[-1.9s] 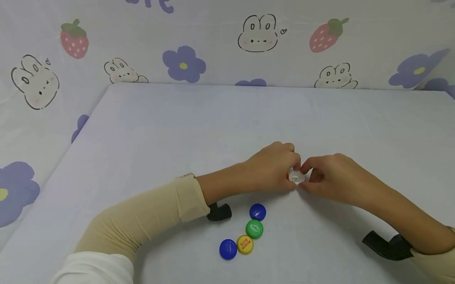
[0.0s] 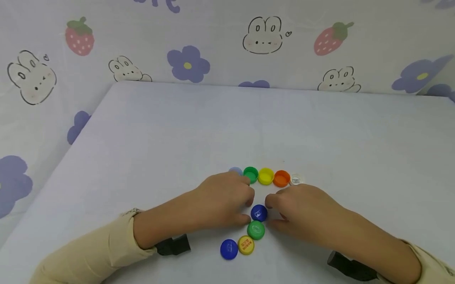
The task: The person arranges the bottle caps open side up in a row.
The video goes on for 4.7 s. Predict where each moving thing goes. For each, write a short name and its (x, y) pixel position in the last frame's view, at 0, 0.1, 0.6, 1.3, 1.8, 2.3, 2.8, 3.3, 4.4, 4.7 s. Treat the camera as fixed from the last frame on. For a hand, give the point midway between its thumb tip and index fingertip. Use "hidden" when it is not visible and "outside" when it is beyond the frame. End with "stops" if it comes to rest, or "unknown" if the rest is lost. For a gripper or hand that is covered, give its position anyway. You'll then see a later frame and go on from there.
dark blue bottle cap: (259, 213) (259, 213) (259, 213) (258, 211) (259, 205) (258, 187) (262, 179) (257, 185) (234, 193) (233, 191)
left hand: (250, 208) (250, 208) (251, 207) (252, 207) (256, 201) (259, 188) (263, 176) (257, 184) (232, 194) (232, 191)
right hand: (270, 214) (270, 214) (267, 212) (265, 211) (262, 204) (262, 190) (268, 175) (259, 187) (245, 196) (247, 193)

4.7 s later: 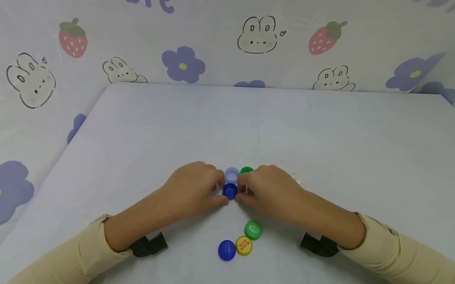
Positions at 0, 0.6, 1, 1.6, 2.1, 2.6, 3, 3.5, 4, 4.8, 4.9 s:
green bottle cap with white logo: (253, 230) (253, 230) (253, 230) (253, 230) (254, 230) (253, 229) (253, 229) (253, 229) (253, 227) (254, 189) (253, 184)
left hand: (228, 191) (227, 191) (226, 190) (246, 208) (250, 215) (248, 218) (248, 220) (247, 220) (248, 218) (252, 187) (252, 184)
right hand: (243, 193) (242, 193) (242, 193) (260, 214) (262, 228) (260, 228) (260, 229) (260, 228) (260, 225) (259, 192) (257, 187)

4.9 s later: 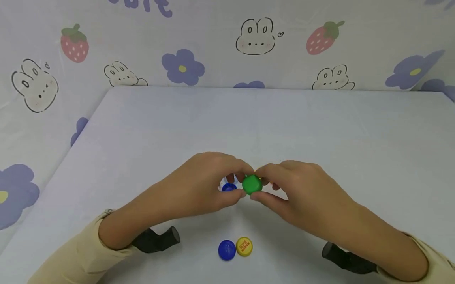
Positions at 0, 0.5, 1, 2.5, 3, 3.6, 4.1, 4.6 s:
green bottle cap with white logo: (252, 185) (252, 169) (251, 165) (249, 186) (246, 205) (246, 204) (245, 194) (245, 191)
left hand: (251, 184) (250, 167) (250, 166) (247, 185) (243, 199) (245, 199) (244, 193) (243, 192)
right hand: (255, 187) (255, 173) (259, 165) (253, 187) (251, 202) (256, 204) (257, 194) (259, 192)

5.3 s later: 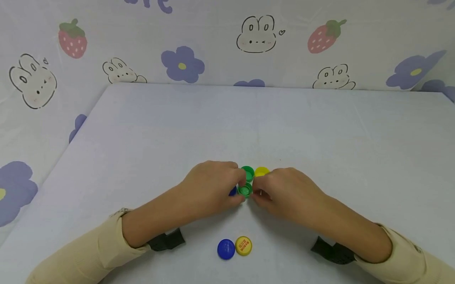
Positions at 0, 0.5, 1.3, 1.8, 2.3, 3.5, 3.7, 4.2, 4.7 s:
yellow bottle cap with red print: (243, 245) (243, 245) (244, 244) (244, 245) (243, 244) (252, 228) (252, 214) (257, 185) (262, 180)
left hand: (244, 190) (242, 233) (240, 238) (242, 238) (242, 238) (247, 222) (252, 211) (259, 184) (259, 181)
right hand: (259, 194) (253, 231) (250, 240) (255, 241) (253, 242) (257, 228) (256, 213) (261, 177) (262, 181)

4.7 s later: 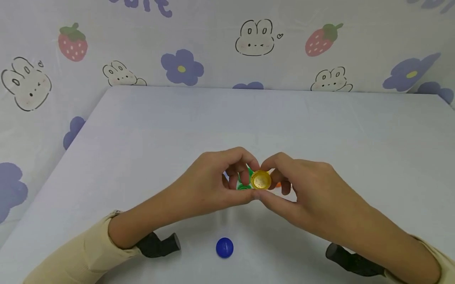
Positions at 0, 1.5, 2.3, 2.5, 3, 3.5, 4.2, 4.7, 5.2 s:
yellow bottle cap with red print: (261, 181) (260, 196) (259, 191) stops
dark blue bottle cap: (225, 248) (225, 248) (225, 248) (225, 248) (225, 248) (225, 248) (233, 242) (234, 241) (236, 232)
left hand: (258, 182) (256, 194) (254, 190) (254, 190) (251, 198) (229, 221) (229, 235) (231, 234) (231, 226)
right hand: (261, 182) (263, 197) (271, 192) (271, 193) (266, 203) (250, 236) (244, 238) (243, 238) (240, 229)

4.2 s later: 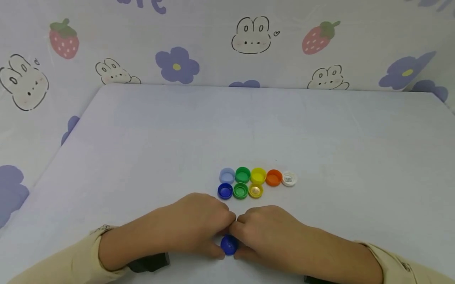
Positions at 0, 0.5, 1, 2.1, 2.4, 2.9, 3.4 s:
dark blue bottle cap: (229, 245) (230, 243) (231, 233) (238, 185) (239, 184) (244, 194) (264, 199)
left hand: (226, 236) (227, 234) (228, 227) (238, 182) (238, 185) (241, 193) (258, 195)
right hand: (240, 238) (240, 238) (237, 230) (245, 181) (246, 179) (248, 194) (265, 199)

